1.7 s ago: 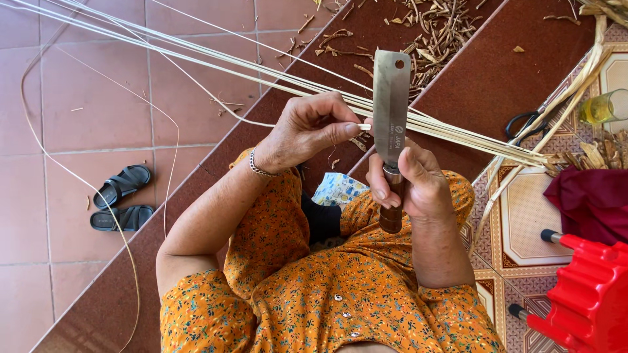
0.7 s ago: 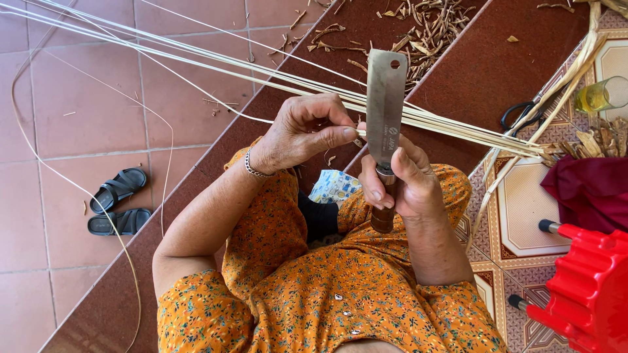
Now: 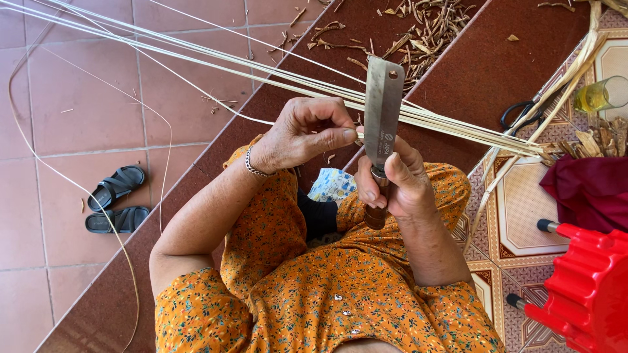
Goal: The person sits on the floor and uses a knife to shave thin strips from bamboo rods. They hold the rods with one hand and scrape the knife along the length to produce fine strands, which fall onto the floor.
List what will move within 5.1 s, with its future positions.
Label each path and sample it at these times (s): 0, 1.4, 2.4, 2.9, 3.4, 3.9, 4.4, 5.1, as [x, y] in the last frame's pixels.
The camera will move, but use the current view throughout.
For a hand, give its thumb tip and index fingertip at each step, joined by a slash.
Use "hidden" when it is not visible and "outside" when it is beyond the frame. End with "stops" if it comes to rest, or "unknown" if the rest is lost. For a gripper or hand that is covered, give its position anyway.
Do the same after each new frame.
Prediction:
steel knife with wooden handle: [380, 142] [376, 143] [380, 141] [375, 139] [372, 137] [382, 135] [378, 136] [384, 118]
left hand: [351, 137]/[347, 137] [353, 142]/[349, 143] [350, 130]/[339, 134] [350, 130]/[341, 134] [353, 133]/[343, 135] [352, 132]/[343, 134] [353, 133]/[345, 135] [357, 130]/[343, 122]
right hand: [398, 157]/[361, 130] [393, 157]/[364, 138] [400, 141]/[356, 126] [395, 143]/[356, 127] [389, 146]/[365, 127] [402, 139]/[360, 127] [396, 136]/[358, 127] [396, 125]/[376, 117]

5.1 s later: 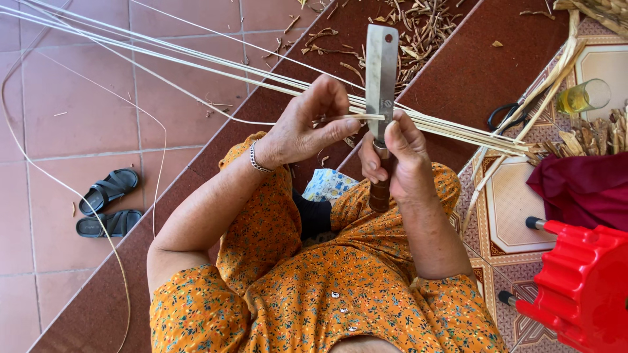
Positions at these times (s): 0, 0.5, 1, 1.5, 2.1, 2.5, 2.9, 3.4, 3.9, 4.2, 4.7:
steel knife with wooden handle: [380, 120] [374, 120] [391, 109] [434, 104] [465, 189] [457, 287] [538, 183] [485, 128] [464, 108] [454, 104] [447, 93]
long thin bamboo strip: [201, 101] [212, 92] [215, 115] [237, 109] [278, 158] [315, 196] [376, 210] [376, 175] [365, 151] [368, 146] [346, 122]
left hand: [354, 131]/[340, 123] [356, 128]/[340, 127] [328, 131]/[321, 133] [353, 115]/[356, 116] [374, 209]/[374, 195] [374, 273]/[377, 245] [373, 209]/[362, 201] [381, 178]/[348, 172] [371, 156]/[324, 159] [368, 145]/[325, 145] [347, 119]/[313, 126]
right hand: [392, 127]/[373, 118] [388, 127]/[368, 125] [411, 114]/[396, 111] [450, 117]/[408, 99] [487, 224]/[416, 217] [494, 301]/[411, 302] [524, 229]/[461, 204] [511, 136]/[463, 120] [489, 106]/[452, 93] [478, 95]/[445, 85] [465, 86]/[439, 77]

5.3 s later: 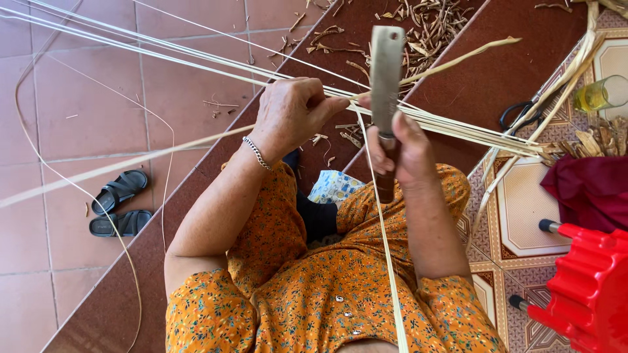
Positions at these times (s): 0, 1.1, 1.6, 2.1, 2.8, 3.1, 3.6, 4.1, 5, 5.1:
steel knife with wooden handle: [384, 110] [365, 87] [365, 81] [367, 79] [375, 76] [359, 96] [362, 306] [464, 167] [432, 82] [430, 77]
long thin bamboo strip: [348, 102] [331, 89] [314, 84] [295, 84] [299, 59] [332, 89] [320, 308] [312, 194] [309, 127] [309, 121]
left hand: [346, 103]/[313, 109] [329, 93]/[305, 96] [311, 90]/[307, 90] [294, 83]/[294, 81] [295, 61]/[291, 59] [329, 90]/[324, 86] [322, 297]/[329, 268] [309, 193]/[285, 179] [304, 127]/[298, 126] [305, 124]/[299, 123]
right hand: [406, 112]/[367, 97] [379, 79]/[351, 81] [375, 70]/[353, 71] [374, 59]/[356, 62] [392, 60]/[354, 63] [377, 91]/[338, 93] [403, 292]/[349, 291] [468, 209]/[419, 199] [453, 76]/[421, 79] [451, 71]/[420, 74]

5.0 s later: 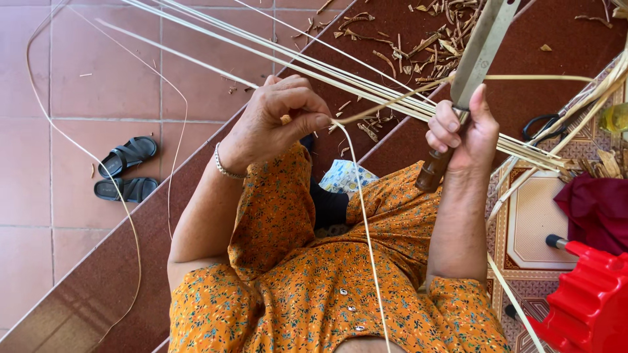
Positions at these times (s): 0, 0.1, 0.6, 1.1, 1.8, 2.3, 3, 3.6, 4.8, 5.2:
steel knife with wooden handle: [465, 90] [463, 84] [462, 80] [488, 76] [354, 91] [366, 87] [373, 93] [351, 99] [444, 154] [453, 111]
long thin bamboo strip: [332, 122] [332, 115] [317, 93] [310, 78] [320, 86] [313, 88] [298, 88] [339, 97] [344, 198] [349, 159]
left hand: [331, 123]/[324, 121] [331, 119]/[324, 117] [315, 97]/[311, 96] [306, 82]/[304, 82] [313, 88]/[311, 87] [307, 89]/[306, 91] [296, 91]/[298, 94] [327, 100]/[324, 97] [340, 195]/[331, 184] [348, 159]/[337, 150]
right hand: [489, 87]/[454, 85] [487, 81]/[453, 79] [481, 72]/[455, 70] [499, 76]/[459, 58] [366, 79]/[340, 84] [374, 72]/[360, 81] [383, 77]/[361, 79] [377, 106]/[340, 97] [460, 187]/[409, 177] [479, 120]/[429, 110]

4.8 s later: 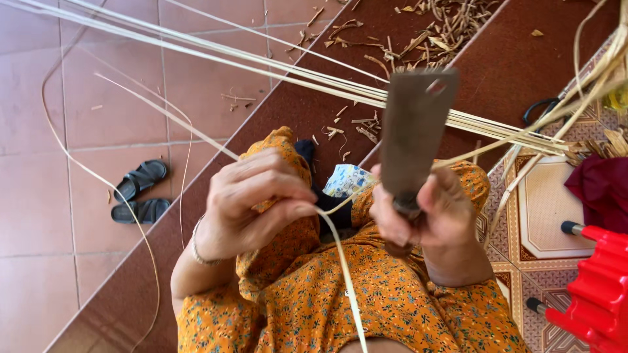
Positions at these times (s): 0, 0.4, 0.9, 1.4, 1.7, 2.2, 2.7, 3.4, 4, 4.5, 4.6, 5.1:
steel knife with wooden handle: [410, 157] [420, 112] [421, 89] [424, 74] [431, 79] [325, 105] [329, 105] [347, 85] [354, 87] [368, 92] [365, 87] [305, 108]
long thin bamboo strip: [319, 211] [325, 171] [316, 141] [303, 119] [297, 111] [315, 104] [319, 98] [300, 90] [288, 93] [284, 95] [284, 88] [291, 97]
left hand: [314, 208]/[304, 198] [321, 172]/[310, 165] [309, 145]/[299, 138] [296, 123]/[291, 120] [288, 112]/[285, 110] [303, 100]/[296, 98] [310, 100]/[295, 104] [291, 91]/[290, 90] [285, 94]/[285, 94] [280, 94]/[279, 93] [281, 91]/[280, 92] [292, 98]/[292, 97]
right hand: [430, 187]/[380, 183] [445, 118]/[397, 114] [445, 83]/[406, 78] [442, 67]/[413, 61] [449, 67]/[424, 67] [340, 105]/[314, 101] [341, 96]/[315, 97] [355, 63]/[329, 71] [359, 63]/[338, 71] [372, 63]/[351, 70] [371, 61]/[343, 66] [308, 93]/[290, 96]

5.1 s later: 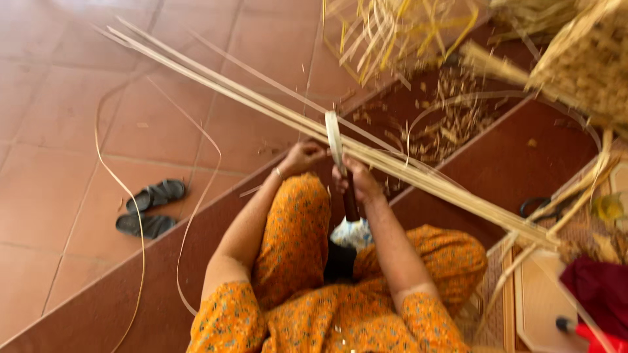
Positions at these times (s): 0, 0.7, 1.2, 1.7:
steel knife with wooden handle: [339, 165] [351, 165] [345, 174] [318, 179]
long thin bamboo strip: [329, 154] [349, 151] [376, 150] [334, 145]
left hand: [328, 155]/[328, 154] [337, 152]/[333, 127] [363, 151]/[361, 156] unknown
right hand: [345, 153]/[329, 152] [359, 157]/[343, 159] [350, 161]/[340, 169] [323, 177]/[315, 173]

